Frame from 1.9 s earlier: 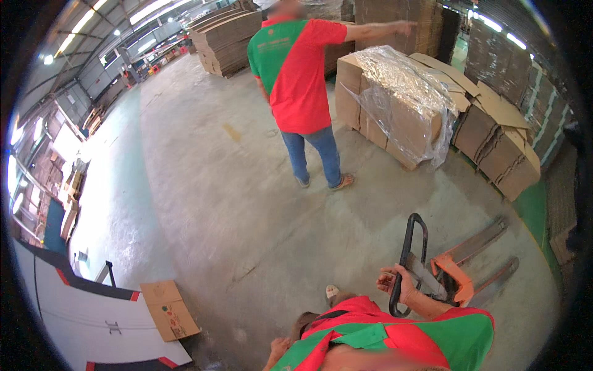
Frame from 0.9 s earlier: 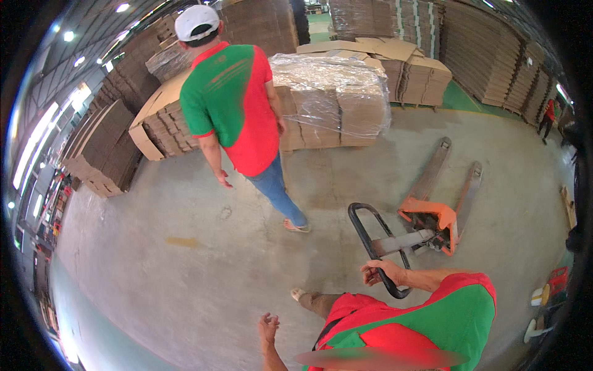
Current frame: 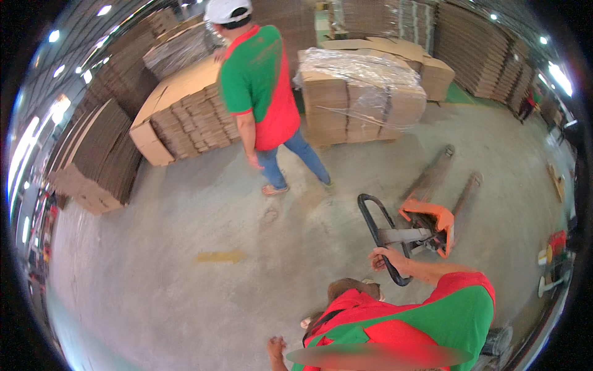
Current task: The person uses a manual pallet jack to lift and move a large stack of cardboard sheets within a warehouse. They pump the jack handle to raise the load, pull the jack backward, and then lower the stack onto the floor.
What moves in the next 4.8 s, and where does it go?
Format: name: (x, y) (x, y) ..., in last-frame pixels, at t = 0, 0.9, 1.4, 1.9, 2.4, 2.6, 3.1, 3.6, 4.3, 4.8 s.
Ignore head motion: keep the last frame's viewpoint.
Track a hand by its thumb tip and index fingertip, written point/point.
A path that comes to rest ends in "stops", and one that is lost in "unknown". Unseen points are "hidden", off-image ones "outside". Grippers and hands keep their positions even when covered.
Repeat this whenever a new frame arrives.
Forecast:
orange manual pallet jack: (427, 219) (317, 225) (252, 229) (198, 214) (175, 208) (163, 216) (137, 218) (129, 263) (106, 291) (99, 300)
left hand: (283, 336)/(278, 336) (229, 333)/(228, 334) (177, 296)/(176, 296) (151, 267)/(152, 262) (138, 237)/(141, 231) (134, 230)/(137, 223) (120, 229)/(122, 216) (119, 250)/(119, 247) (102, 287)/(101, 283) (95, 295)/(94, 293)
right hand: (378, 249)/(373, 257) (279, 229)/(276, 238) (231, 224)/(232, 233) (194, 224)/(196, 232) (170, 206)/(170, 214) (158, 209)/(160, 217) (124, 251)/(131, 253) (111, 285)/(116, 284) (101, 314)/(104, 317) (94, 320)/(97, 322)

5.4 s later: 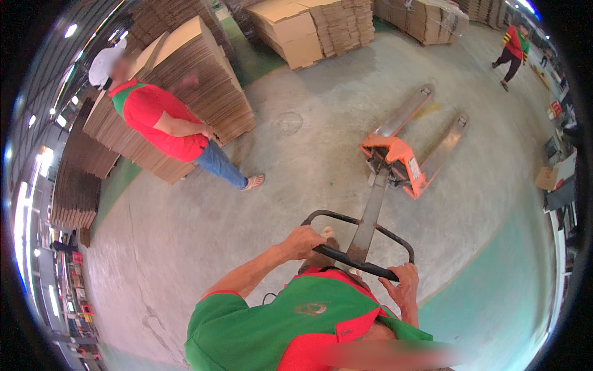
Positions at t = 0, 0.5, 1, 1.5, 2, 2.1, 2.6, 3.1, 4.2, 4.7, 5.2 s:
orange manual pallet jack: (393, 160) (372, 166) (332, 197) (307, 202) (308, 184) (310, 177) (323, 205) (338, 226) (466, 200) (487, 201) (505, 165)
left hand: (317, 247)/(317, 243) (324, 225)/(333, 212) (334, 188)/(340, 172) (283, 227)/(289, 215) (281, 214)/(279, 202) (285, 202)/(281, 188) (317, 135)/(314, 120) (362, 134)/(363, 117) (511, 157)/(509, 144) (529, 183)/(532, 172) (535, 177)/(539, 168)
right hand: (382, 278)/(392, 270) (407, 255)/(426, 241) (436, 241)/(454, 232) (383, 321)/(409, 307) (377, 327)/(401, 312) (372, 323)/(396, 309) (309, 282)/(330, 284) (342, 276)/(363, 282) (537, 262)/(538, 257) (556, 264)/(554, 258) (562, 246)/(560, 240)

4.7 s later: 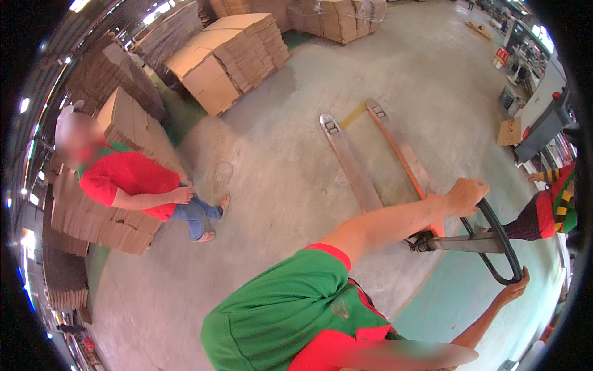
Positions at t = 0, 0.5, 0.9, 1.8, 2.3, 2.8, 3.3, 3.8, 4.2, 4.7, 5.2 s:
orange manual pallet jack: (427, 232) (453, 177) (465, 153) (483, 175) (466, 205) (457, 219) (424, 240) (366, 300) (299, 358) outside outside
left hand: (476, 207)/(480, 194) (491, 188)/(495, 176) (503, 157)/(504, 150) (493, 162)/(494, 152) (431, 275)/(425, 260) outside outside outside outside outside outside
right hand: (529, 278)/(528, 267) (541, 243)/(539, 234) (547, 206)/(543, 201) (527, 189)/(524, 195) (498, 193)/(500, 199) (476, 228)/(478, 231) (447, 255)/(449, 258) (389, 316)/(392, 319) outside outside outside

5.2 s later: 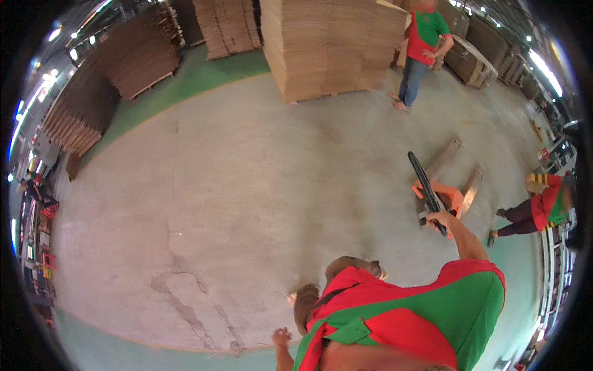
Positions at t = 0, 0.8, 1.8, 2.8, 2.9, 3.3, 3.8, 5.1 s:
orange manual pallet jack: (443, 196) (265, 227) (121, 240) (72, 243) (70, 242) (62, 239) (55, 235) (46, 216)
left hand: (284, 326)/(283, 324) (207, 317)/(209, 319) (121, 288)/(123, 290) (80, 270)/(81, 269) (81, 276)/(83, 277) (81, 292)/(84, 295) (63, 262)/(64, 263) (51, 232)/(52, 233)
right hand: (427, 217)/(429, 224) (265, 232)/(266, 233) (120, 236)/(123, 242) (73, 239)/(76, 242) (71, 238)/(73, 241) (63, 233)/(65, 235) (56, 234)/(58, 235) (48, 216)/(49, 217)

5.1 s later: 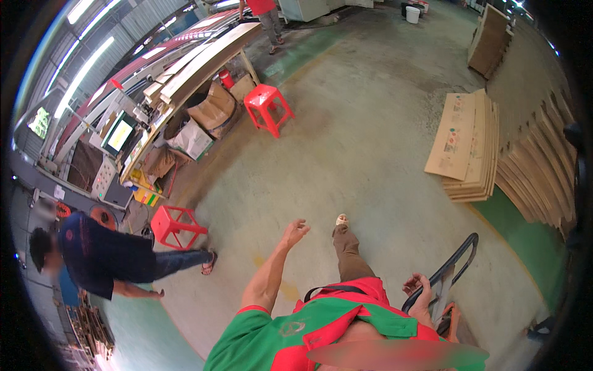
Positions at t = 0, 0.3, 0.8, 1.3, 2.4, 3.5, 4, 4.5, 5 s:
orange manual pallet jack: (448, 315) (442, 241) (386, 118) (365, 41) outside outside outside outside outside
left hand: (308, 228)/(303, 222) (290, 208)/(286, 208) (257, 151)/(256, 154) (285, 51)/(287, 54) (321, 10)/(323, 13) outside outside outside outside
right hand: (424, 276)/(416, 275) (406, 199)/(399, 200) (360, 105)/(354, 108) (328, 44)/(326, 48) outside outside outside outside outside

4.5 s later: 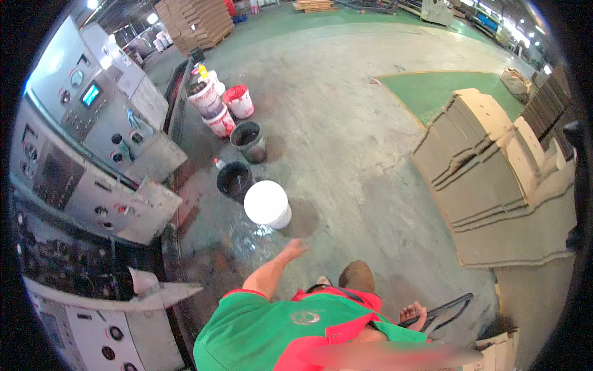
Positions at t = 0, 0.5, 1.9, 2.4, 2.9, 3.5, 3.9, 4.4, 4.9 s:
orange manual pallet jack: (443, 313) (427, 255) (377, 64) (360, 39) (357, 23) (369, 18) (375, 14) (389, 11) (400, 10)
left hand: (306, 252)/(304, 245) (304, 189)/(303, 187) (295, 67)/(294, 69) (311, 41)/(311, 43) (317, 34)/(317, 37) (337, 29)/(337, 31) (366, 20)/(366, 22) (356, 21)/(358, 22) (388, 19)/(388, 21)
right hand: (425, 307)/(415, 304) (409, 223)/(399, 223) (347, 61)/(343, 64) (342, 41)/(338, 44) (345, 27)/(342, 29) (367, 21)/(365, 23) (375, 17)/(374, 18) (389, 15)/(391, 15) (403, 14)/(404, 15)

